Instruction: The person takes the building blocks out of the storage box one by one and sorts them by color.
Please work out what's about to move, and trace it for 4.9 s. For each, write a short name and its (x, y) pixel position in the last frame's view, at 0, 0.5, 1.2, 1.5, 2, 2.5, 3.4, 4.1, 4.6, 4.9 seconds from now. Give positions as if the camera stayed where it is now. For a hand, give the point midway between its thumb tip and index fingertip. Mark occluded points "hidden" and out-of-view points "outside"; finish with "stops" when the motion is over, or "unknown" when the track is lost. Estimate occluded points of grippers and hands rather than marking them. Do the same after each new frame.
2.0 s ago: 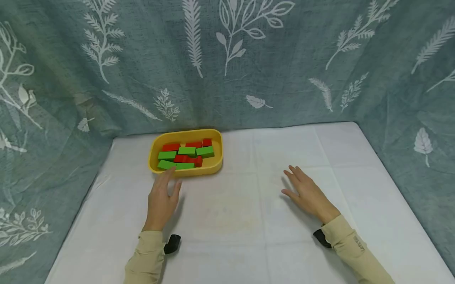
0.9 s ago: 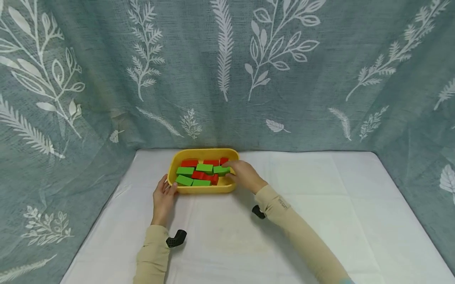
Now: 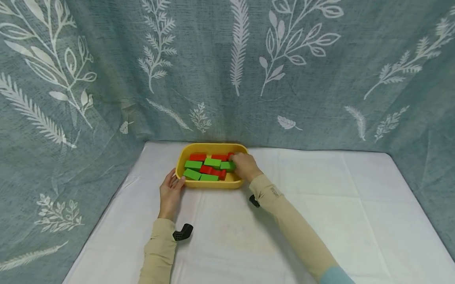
green rectangular block: (227, 166) (238, 156) (269, 168) stops
green rectangular block: (209, 177) (209, 177) (209, 177) (209, 177) (209, 177) (212, 177) (227, 164) (291, 167) (293, 172) (293, 172)
right hand: (223, 164) (234, 155) (264, 167) (257, 159) (203, 177) (205, 174) (224, 161) (285, 164) (287, 165) (269, 156)

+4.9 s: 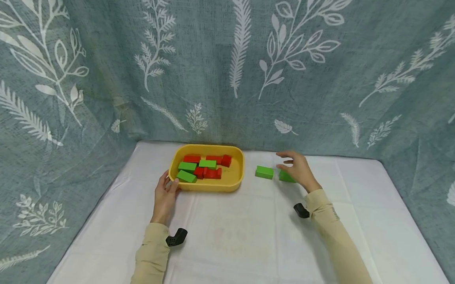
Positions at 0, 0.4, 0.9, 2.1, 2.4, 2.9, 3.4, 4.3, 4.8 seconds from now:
green rectangular block: (208, 164) (208, 164) (207, 164) (218, 163) (227, 162) (242, 164) (276, 162) (315, 179) (315, 179)
right hand: (265, 160) (217, 161) (202, 164) (214, 160) (223, 160) (237, 161) (271, 159) (309, 176) (301, 169)

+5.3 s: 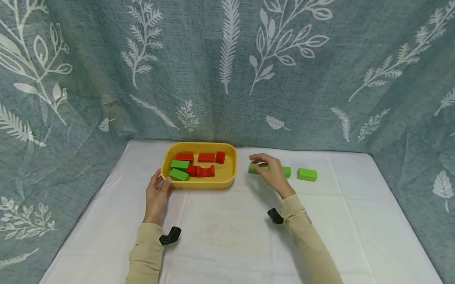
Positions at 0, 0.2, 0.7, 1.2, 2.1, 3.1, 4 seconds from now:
green rectangular block: (179, 175) (179, 175) (179, 175) (179, 176) (189, 171) (225, 161) (291, 166)
right hand: (240, 161) (211, 167) (177, 172) (174, 174) (185, 168) (222, 159) (285, 164)

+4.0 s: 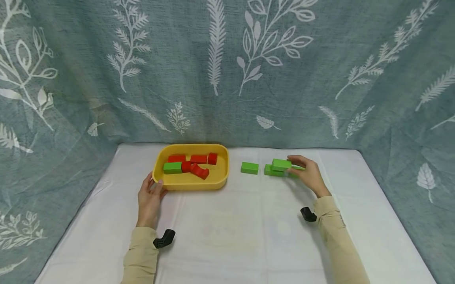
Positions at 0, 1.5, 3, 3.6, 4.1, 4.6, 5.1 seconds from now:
green rectangular block: (282, 165) (325, 175) stops
green rectangular block: (173, 167) (173, 167) (172, 167) (173, 169) (190, 165) (245, 166) (249, 182)
right hand: (276, 163) (318, 172) (168, 168) (165, 166) (186, 161) (240, 163) (243, 179)

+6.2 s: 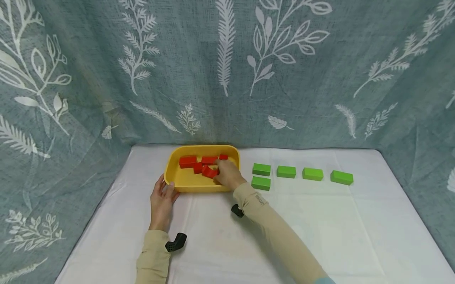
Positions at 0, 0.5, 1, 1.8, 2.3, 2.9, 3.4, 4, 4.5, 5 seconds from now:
red arch block: (210, 172) (211, 172) (227, 168) (285, 177) (287, 187) stops
red cube block: (223, 158) (223, 158) (223, 158) (223, 158) (223, 158) (223, 158) (221, 160) (233, 157) (263, 159) (300, 170)
right hand: (206, 171) (206, 167) (224, 162) (279, 174) (282, 177) (221, 163) (212, 159) (225, 153) (254, 155) (290, 166)

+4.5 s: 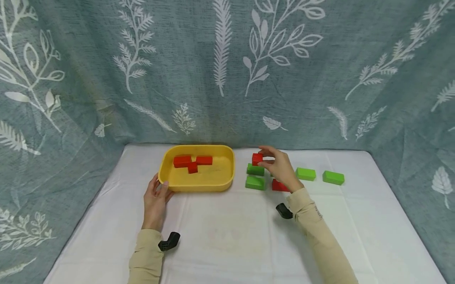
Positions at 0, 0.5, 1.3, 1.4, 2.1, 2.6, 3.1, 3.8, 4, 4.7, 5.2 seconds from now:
red cube block: (257, 159) (293, 170) (303, 192) stops
red cube block: (193, 167) (193, 167) (193, 167) (193, 167) (192, 170) (241, 167) (324, 187) (321, 193) stops
right hand: (248, 155) (283, 166) (271, 174) (252, 170) (185, 168) (234, 163) (314, 182) (284, 175) (248, 168) (197, 163) (206, 160)

